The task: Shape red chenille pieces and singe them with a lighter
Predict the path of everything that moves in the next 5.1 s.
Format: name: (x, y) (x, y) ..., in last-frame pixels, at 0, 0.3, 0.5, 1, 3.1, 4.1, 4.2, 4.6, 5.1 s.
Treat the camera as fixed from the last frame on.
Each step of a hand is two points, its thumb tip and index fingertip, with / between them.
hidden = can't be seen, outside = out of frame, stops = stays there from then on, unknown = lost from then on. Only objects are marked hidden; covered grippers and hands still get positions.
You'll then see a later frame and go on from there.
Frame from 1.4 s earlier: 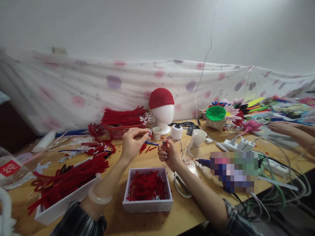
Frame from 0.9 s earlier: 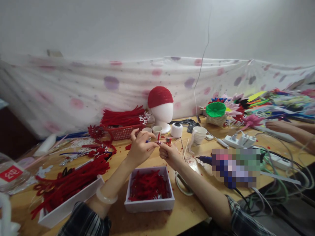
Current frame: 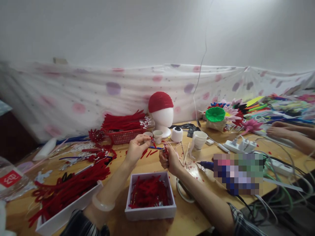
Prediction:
small red chenille piece with silver ornament: (153, 141) (155, 141) (154, 141) (154, 141) (155, 153) (156, 151) (156, 151) (162, 147) (156, 153)
red lighter: (166, 152) (162, 153) (163, 153) (162, 154) (167, 147) (165, 149) (166, 149) (172, 144) (166, 148)
left hand: (155, 140)/(152, 140) (156, 141)/(154, 140) (156, 140)/(153, 140) (155, 140)/(152, 140) (154, 159)/(151, 152) (157, 155)/(155, 146) (158, 156)/(156, 146) (157, 157)/(156, 151) (160, 149)/(157, 152)
right hand: (163, 143)/(165, 157) (159, 150)/(162, 159) (160, 148)/(163, 158) (158, 146)/(163, 159) (156, 149)/(160, 152) (155, 151)/(157, 153) (156, 151)/(158, 153) (161, 144)/(165, 147) (156, 152)/(160, 154)

